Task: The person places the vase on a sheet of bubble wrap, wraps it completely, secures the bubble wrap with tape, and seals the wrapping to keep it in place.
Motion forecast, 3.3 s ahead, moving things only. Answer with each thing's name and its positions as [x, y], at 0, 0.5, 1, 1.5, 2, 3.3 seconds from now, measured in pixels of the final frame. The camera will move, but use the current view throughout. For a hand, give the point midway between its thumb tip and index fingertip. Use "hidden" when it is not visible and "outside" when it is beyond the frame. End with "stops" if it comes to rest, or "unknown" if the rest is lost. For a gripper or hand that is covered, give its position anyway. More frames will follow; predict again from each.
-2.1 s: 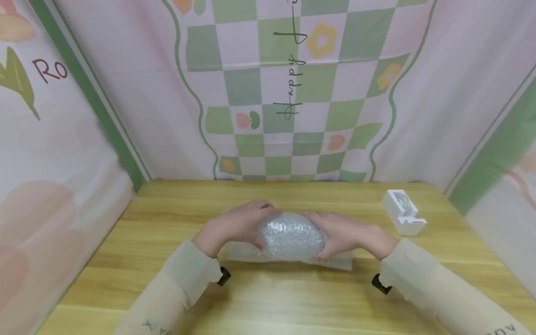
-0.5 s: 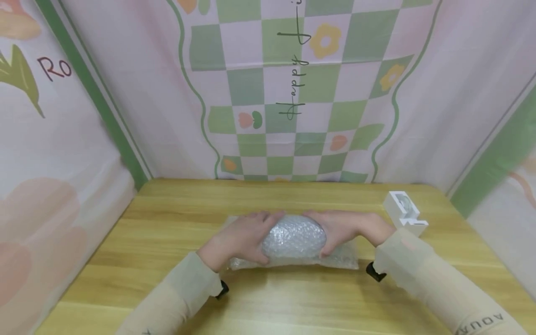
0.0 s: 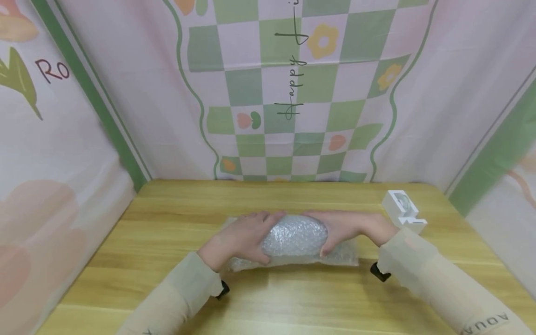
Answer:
right hand: [317, 236] [325, 232] [327, 230] [329, 228] [338, 223] [420, 200]

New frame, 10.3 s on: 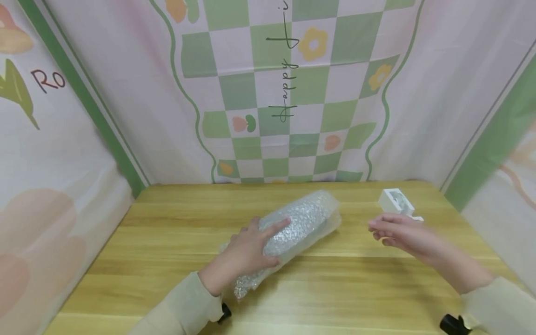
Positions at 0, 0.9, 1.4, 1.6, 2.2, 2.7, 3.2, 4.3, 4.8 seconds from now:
piece of clear tape: [370, 226] [303, 235] [300, 236] [299, 236] [299, 239] [298, 240] [297, 240] [295, 233] hidden
right hand: [382, 227] [314, 238] [313, 241] [312, 241] [312, 245] [318, 244] [319, 245] [306, 234] [306, 231]

